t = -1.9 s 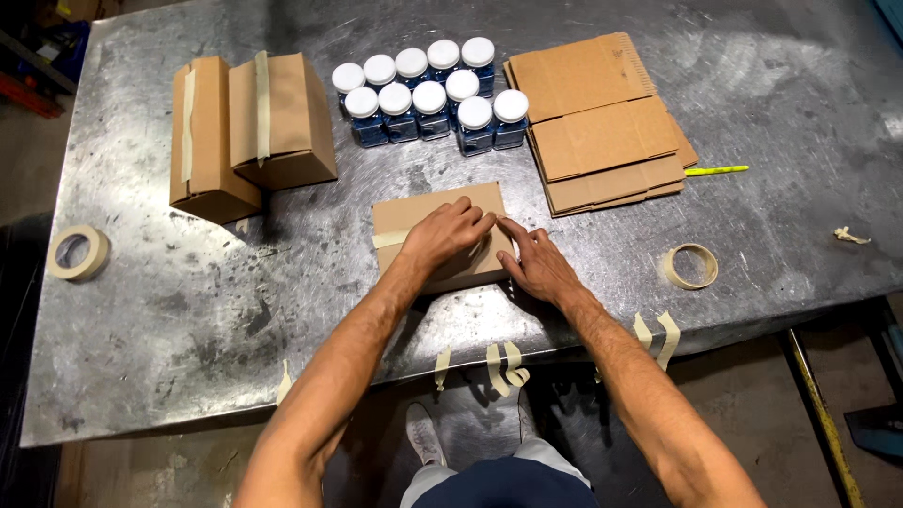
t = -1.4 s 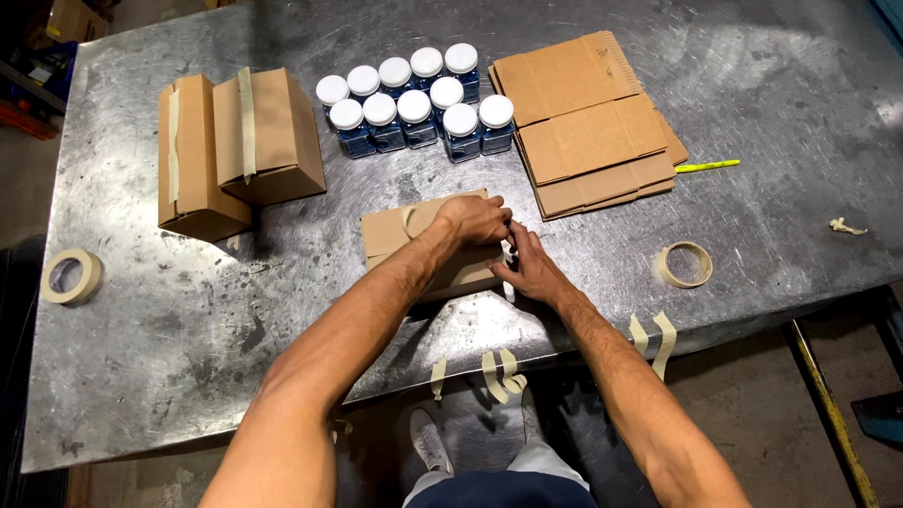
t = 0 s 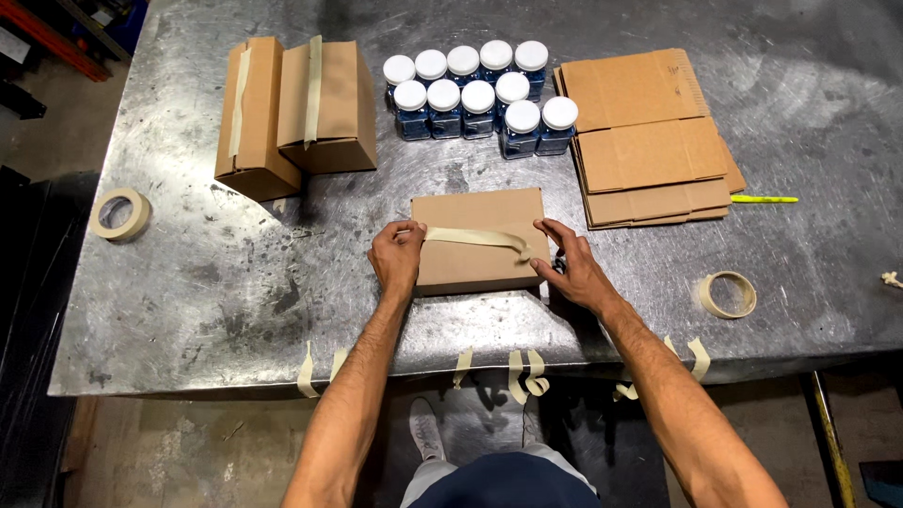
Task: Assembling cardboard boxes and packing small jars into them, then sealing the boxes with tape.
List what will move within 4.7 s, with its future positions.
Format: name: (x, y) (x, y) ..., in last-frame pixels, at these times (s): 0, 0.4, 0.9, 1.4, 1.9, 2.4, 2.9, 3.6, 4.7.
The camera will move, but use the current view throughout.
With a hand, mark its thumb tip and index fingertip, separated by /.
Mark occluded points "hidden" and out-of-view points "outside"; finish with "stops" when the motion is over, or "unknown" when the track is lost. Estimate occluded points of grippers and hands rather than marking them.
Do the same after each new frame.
masking tape strip: (480, 237) (473, 241) (443, 256) (442, 250) (436, 255) (434, 254) (437, 250) (441, 253) (443, 238)
left hand: (422, 227)/(416, 225) (418, 229)/(415, 228) (419, 229)/(417, 228) (422, 232)/(417, 230) (419, 233)/(417, 232) (416, 230)/(402, 237) (401, 235)/(393, 229) (429, 275)/(432, 257) (530, 233)/(529, 229)

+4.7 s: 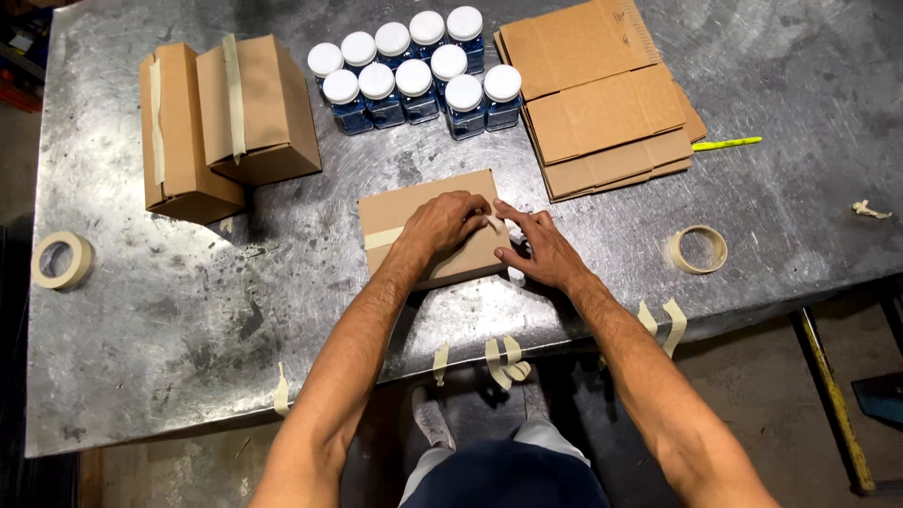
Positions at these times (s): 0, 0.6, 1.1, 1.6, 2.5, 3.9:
masking tape strip: (395, 236) (400, 235) (404, 234) (412, 232) (436, 221) (446, 226)
left hand: (484, 218)/(484, 212) (492, 206)/(488, 208) (497, 208)/(491, 204) (484, 220)/(479, 213) (428, 260)/(385, 234) (377, 237)/(376, 246)
right hand: (497, 254)/(496, 215) (498, 254)/(510, 208) (495, 255)/(509, 200) (500, 254)/(502, 211) (468, 255)/(486, 213) (468, 253)/(502, 205)

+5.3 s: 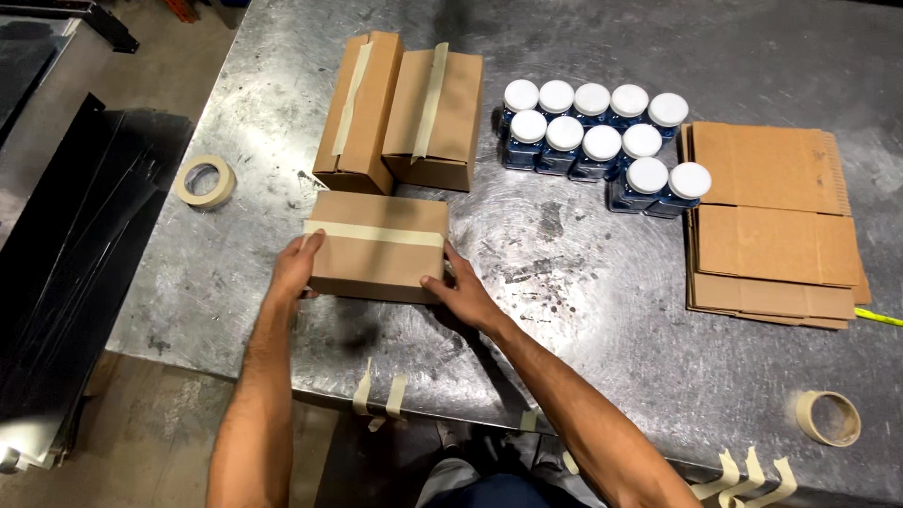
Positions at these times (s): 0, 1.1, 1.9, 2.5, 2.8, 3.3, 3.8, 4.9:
plain cardboard box: (377, 246) (358, 228) stops
masking tape strip: (375, 234) (355, 224) stops
cardboard box with printed flap: (773, 206) (773, 206) (764, 206) (759, 214) (781, 268) (742, 321) (738, 328) (588, 286)
left hand: (327, 230)/(320, 238) (295, 211)/(293, 229) (614, 266)/(635, 245) (693, 273)/(662, 246) (678, 284)/(659, 263) (706, 421)/(719, 381) (676, 364)/(678, 357) (508, 282)/(496, 249)
right hand: (417, 277)/(443, 240) (451, 284)/(458, 251) (835, 287)/(859, 276) (838, 276)/(848, 276) (851, 338)/(852, 338) (713, 405)/(719, 394) (768, 408)/(776, 403) (690, 312)/(692, 301)

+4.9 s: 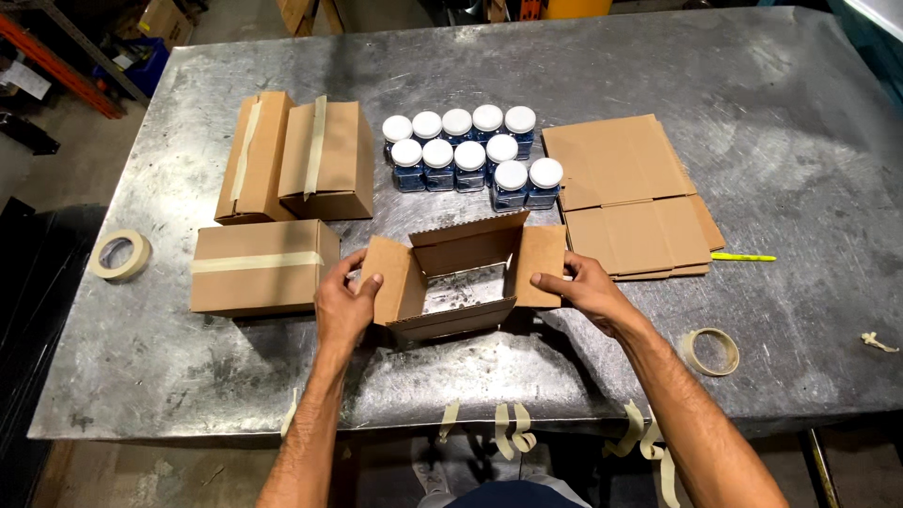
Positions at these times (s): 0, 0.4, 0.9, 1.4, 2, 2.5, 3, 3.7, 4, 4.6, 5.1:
cardboard box with printed flap: (463, 275) (448, 278) (443, 277) (450, 277) (446, 281) (449, 280) stops
left hand: (378, 281)/(365, 256) (361, 278)/(347, 258) (366, 278)/(353, 259) (372, 292)/(354, 256) (366, 279)/(338, 250) (373, 283)/(353, 258) (398, 298)/(371, 269) (375, 293)/(376, 262) (392, 332)/(368, 265) (374, 286)/(390, 257) (386, 283)/(403, 240)
right hand: (532, 274)/(536, 266) (521, 284)/(524, 272) (518, 285)/(524, 273) (522, 269)/(538, 228) (532, 286)/(547, 240) (540, 285)/(554, 248) (536, 278)/(556, 241) (547, 279)/(564, 247) (544, 280)/(562, 245) (542, 279)/(558, 238) (544, 279)/(563, 230)

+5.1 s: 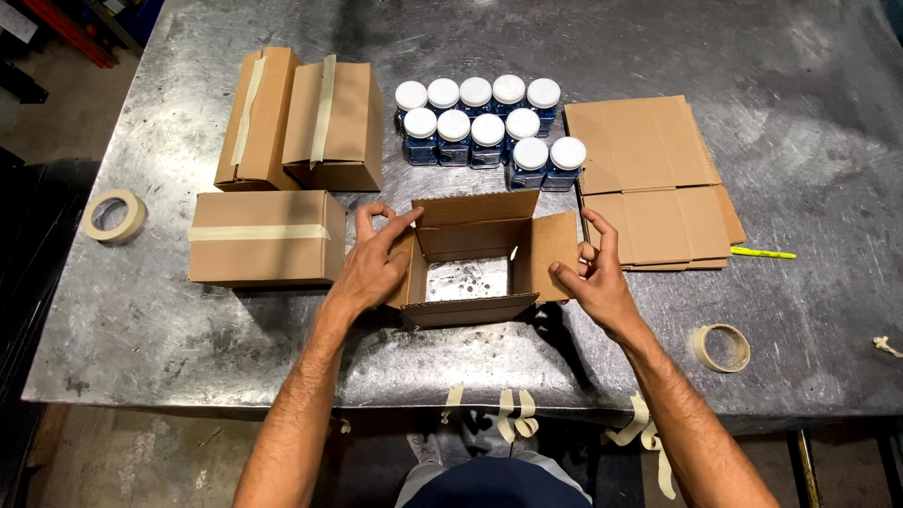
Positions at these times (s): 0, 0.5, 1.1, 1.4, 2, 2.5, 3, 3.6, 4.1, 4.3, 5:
left hand: (401, 263)/(420, 218) (410, 244)/(418, 200) (448, 262)/(419, 208) (446, 264)/(419, 211) (449, 264)/(418, 212) (450, 266)/(414, 212) (453, 271)/(412, 215) (441, 284)/(421, 242) (442, 279)/(429, 237) (442, 280)/(430, 251) (433, 268)/(430, 247)
right hand: (565, 268)/(588, 217) (559, 273)/(564, 211) (554, 262)/(566, 211) (566, 261)/(577, 217) (542, 264)/(556, 212) (560, 263)/(570, 229) (548, 264)/(549, 236) (541, 302)/(534, 259) (531, 287)/(547, 223) (530, 288)/(531, 238) (525, 269)/(523, 237)

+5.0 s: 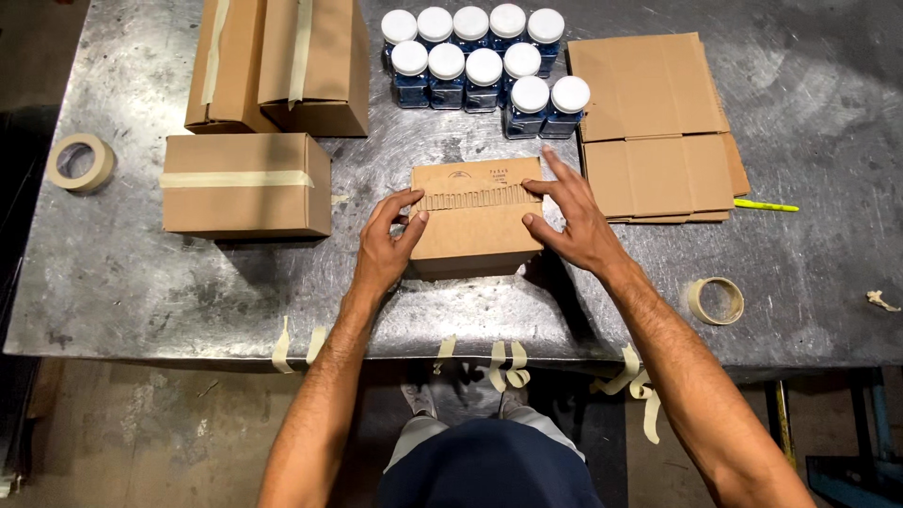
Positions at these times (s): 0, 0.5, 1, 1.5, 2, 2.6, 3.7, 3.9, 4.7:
masking tape strip: (444, 351) (444, 351) (444, 351) (444, 351) (444, 351) (445, 355) (458, 412) (471, 366) (480, 214)
left hand: (425, 216)/(422, 194) (435, 224)/(423, 194) (311, 369)/(337, 381) (317, 396)/(306, 387) (340, 403)/(347, 404) (432, 376)/(435, 370) (411, 419)/(414, 411) (414, 368)/(413, 354) (422, 216)/(419, 207)
right hand: (522, 217)/(521, 183) (524, 226)/(523, 179) (529, 228)/(528, 182) (530, 233)/(531, 185) stops

